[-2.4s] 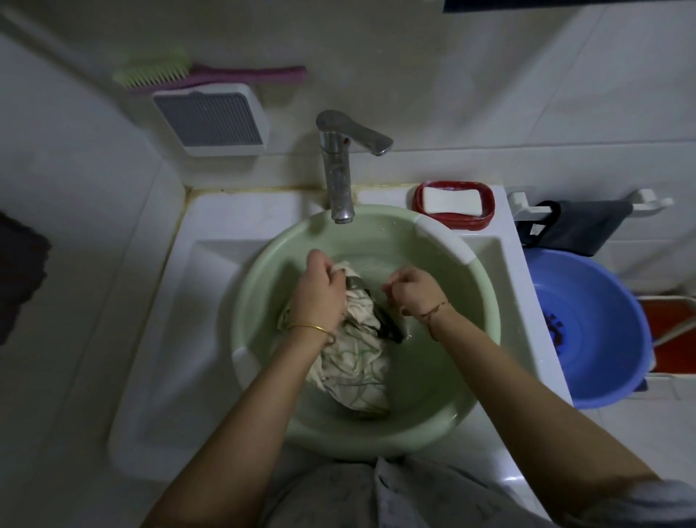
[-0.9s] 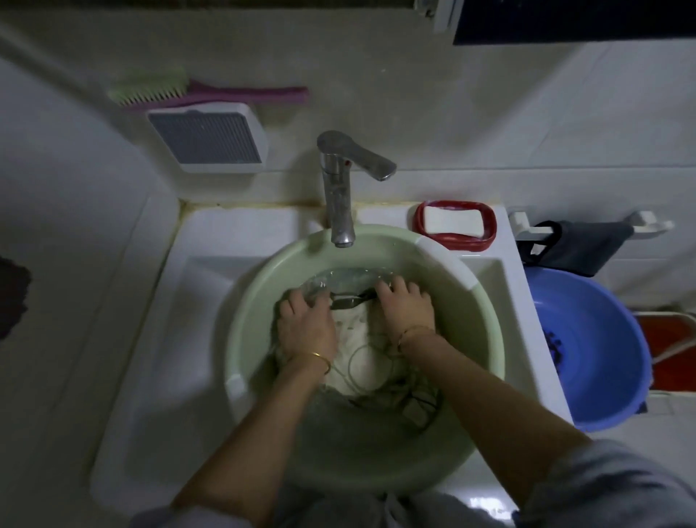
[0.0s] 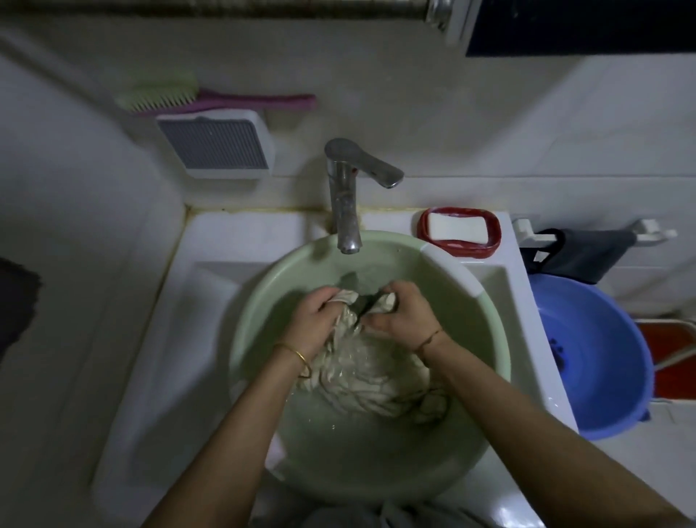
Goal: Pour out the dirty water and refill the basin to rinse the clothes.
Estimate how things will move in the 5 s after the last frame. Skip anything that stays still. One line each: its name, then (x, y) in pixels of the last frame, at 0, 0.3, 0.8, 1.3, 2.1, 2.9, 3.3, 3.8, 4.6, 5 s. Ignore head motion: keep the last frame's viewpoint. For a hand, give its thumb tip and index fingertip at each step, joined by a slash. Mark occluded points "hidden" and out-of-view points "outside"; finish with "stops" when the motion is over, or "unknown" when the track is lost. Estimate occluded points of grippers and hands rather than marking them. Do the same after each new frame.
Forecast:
cream garment with green pattern: (368, 359) (370, 349) (376, 241) (365, 352) (341, 352) (369, 371) (355, 368) (361, 348) (355, 342) (363, 362)
left hand: (345, 298)/(353, 291) (345, 284)/(348, 267) (320, 312)/(356, 328) (332, 325)/(318, 332) (315, 309)/(336, 317) (360, 372)/(341, 322) (349, 349)/(324, 345) (322, 308)/(319, 311) (331, 290)/(363, 299) (326, 315)/(314, 302)
right hand: (358, 318)/(376, 298) (360, 270)/(358, 274) (411, 105)/(359, 131) (395, 294)/(399, 301) (340, 322)/(351, 323) (365, 331)/(370, 289) (391, 318)/(383, 312) (389, 273)/(392, 267) (331, 313)/(340, 318) (399, 319)/(403, 297)

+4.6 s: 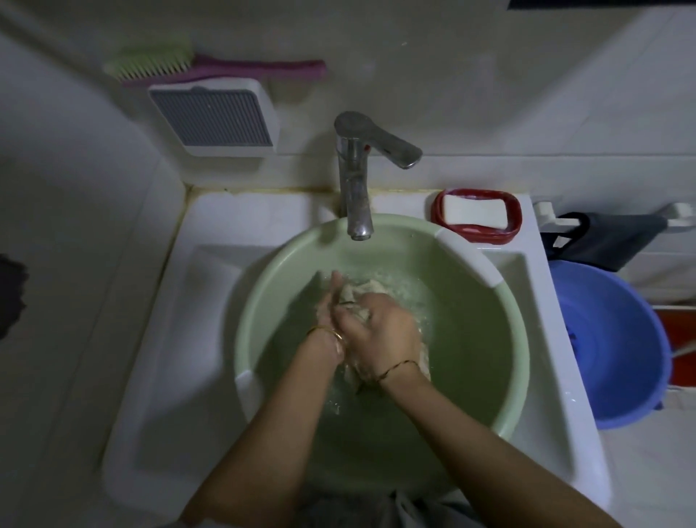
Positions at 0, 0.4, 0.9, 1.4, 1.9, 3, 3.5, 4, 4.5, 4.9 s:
cream garment with green pattern: (364, 332) (372, 352) (378, 349) (364, 346) (366, 353) (370, 346) (365, 354) (374, 351) (383, 359) (398, 365)
left hand: (339, 277)/(373, 286) (334, 303)/(321, 289) (336, 328)/(322, 306) (348, 293)/(369, 301) (346, 322)/(326, 288) (352, 291)/(327, 281) (338, 305)/(341, 301) (369, 292)/(380, 302) (341, 313)/(336, 280) (375, 362)/(366, 325)
right hand: (340, 303)/(349, 307) (410, 307)/(414, 284) (395, 313)/(385, 282) (340, 294)/(349, 312) (372, 323)/(364, 278) (375, 297)/(390, 271) (382, 316)/(383, 310) (373, 277)/(376, 290) (346, 316)/(350, 278) (408, 277)/(413, 289)

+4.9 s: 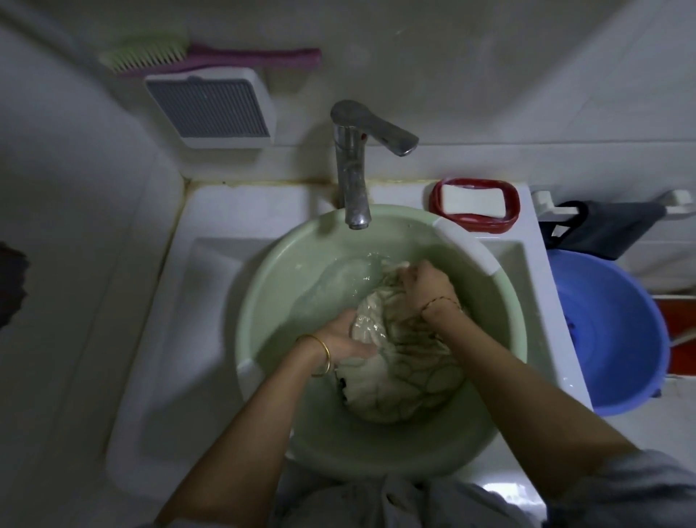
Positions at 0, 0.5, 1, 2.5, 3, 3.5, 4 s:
cream garment with green pattern: (397, 354) (361, 355) (381, 338) (372, 356) (363, 341) (365, 344) (349, 337)
left hand: (374, 352)/(366, 316) (305, 287)/(302, 274) (357, 329)/(350, 319) (346, 311)/(348, 283) (351, 290)/(366, 297) (377, 365)/(352, 295) (346, 288)/(358, 294)
right hand: (406, 267)/(412, 279) (409, 295)/(407, 276) (423, 246)/(432, 239) (403, 300)/(396, 287) (353, 276)/(358, 299) (373, 320)/(378, 280) (361, 303)/(367, 301)

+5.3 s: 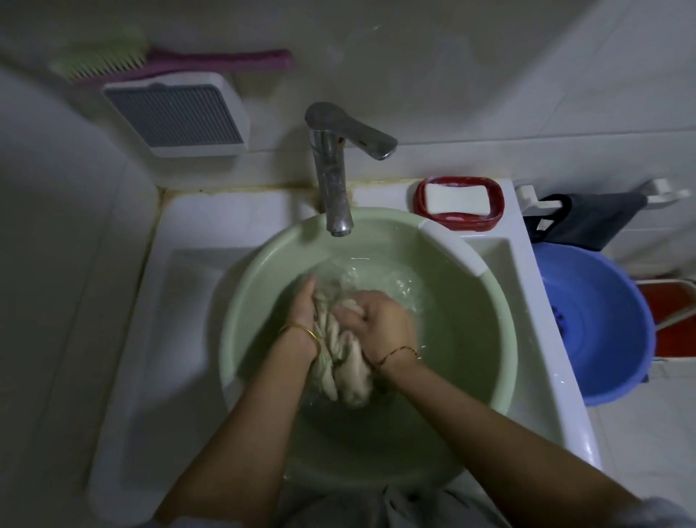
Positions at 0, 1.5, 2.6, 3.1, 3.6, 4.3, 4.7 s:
cream garment with green pattern: (343, 348) (349, 365) (362, 331) (368, 322) (351, 354) (370, 345) (371, 357)
left hand: (321, 274)/(345, 284) (337, 282)/(368, 299) (347, 328)/(338, 315) (339, 352)/(345, 337) (355, 303)/(346, 309) (338, 381)/(321, 334) (293, 295)/(306, 283)
right hand: (334, 304)/(344, 316) (324, 304)/(340, 334) (370, 317)/(366, 306) (384, 332)/(383, 329) (385, 313)/(385, 318) (391, 360)/(382, 347) (409, 300)/(420, 289)

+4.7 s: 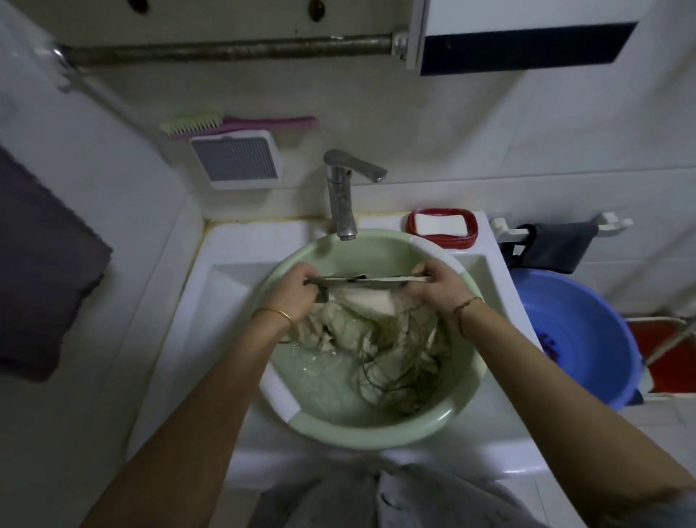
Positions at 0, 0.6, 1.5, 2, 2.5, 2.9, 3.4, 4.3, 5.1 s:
cream garment with green pattern: (372, 335) (374, 305) (366, 210) (371, 270) (379, 263) (388, 286) (407, 288) stops
green plastic basin: (370, 339) (370, 339) (370, 339) (370, 339) (370, 338) (372, 337) (415, 331) (451, 327) (475, 329)
left hand: (310, 285)/(321, 276) (336, 242)/(347, 231) (388, 301)/(336, 264) (327, 235)/(311, 203) (360, 216)/(378, 170) (360, 232)/(382, 201) (373, 236)/(397, 199) (369, 230)/(391, 194) (374, 225)/(397, 190)
right hand: (401, 288)/(409, 279) (402, 242)/(389, 250) (403, 98)/(358, 95) (444, 279)/(431, 271) (466, 324)/(478, 302) (462, 308)/(469, 275) (489, 270)/(508, 230) (474, 234)/(486, 201) (470, 240)/(483, 193)

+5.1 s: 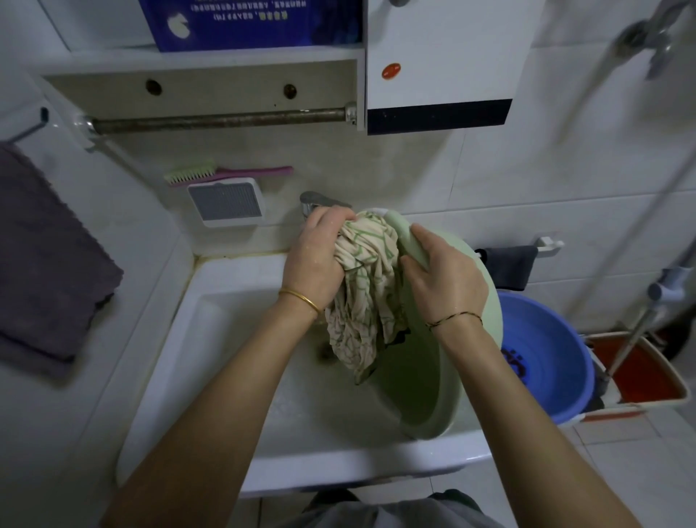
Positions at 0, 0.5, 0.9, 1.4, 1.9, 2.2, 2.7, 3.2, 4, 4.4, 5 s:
cream garment with green pattern: (364, 290) (367, 289) (372, 289) (376, 284) (381, 288) (362, 331) (342, 386) (341, 380) (341, 384) (341, 386) (347, 390)
green plastic basin: (424, 324) (437, 326) (446, 326) (449, 324) (375, 345) (343, 347) (337, 340) (344, 328) stops
left hand: (337, 244)/(353, 216) (341, 241)/(355, 215) (343, 238)/(358, 213) (349, 230)/(365, 209) (353, 240)/(366, 215) (335, 287)/(346, 266) (314, 384)/(322, 355) (312, 379)/(319, 348) (321, 381)/(318, 359) (325, 388)/(326, 367) (338, 385)/(338, 381)
right hand: (409, 249)/(417, 216) (415, 249)/(423, 215) (422, 246)/(429, 212) (430, 245)/(440, 212) (452, 279)/(457, 272) (437, 301)/(439, 297) (398, 264)/(397, 250) (346, 211)/(349, 204) (343, 232)/(349, 222) (361, 296)/(354, 289) (381, 326)/(373, 319)

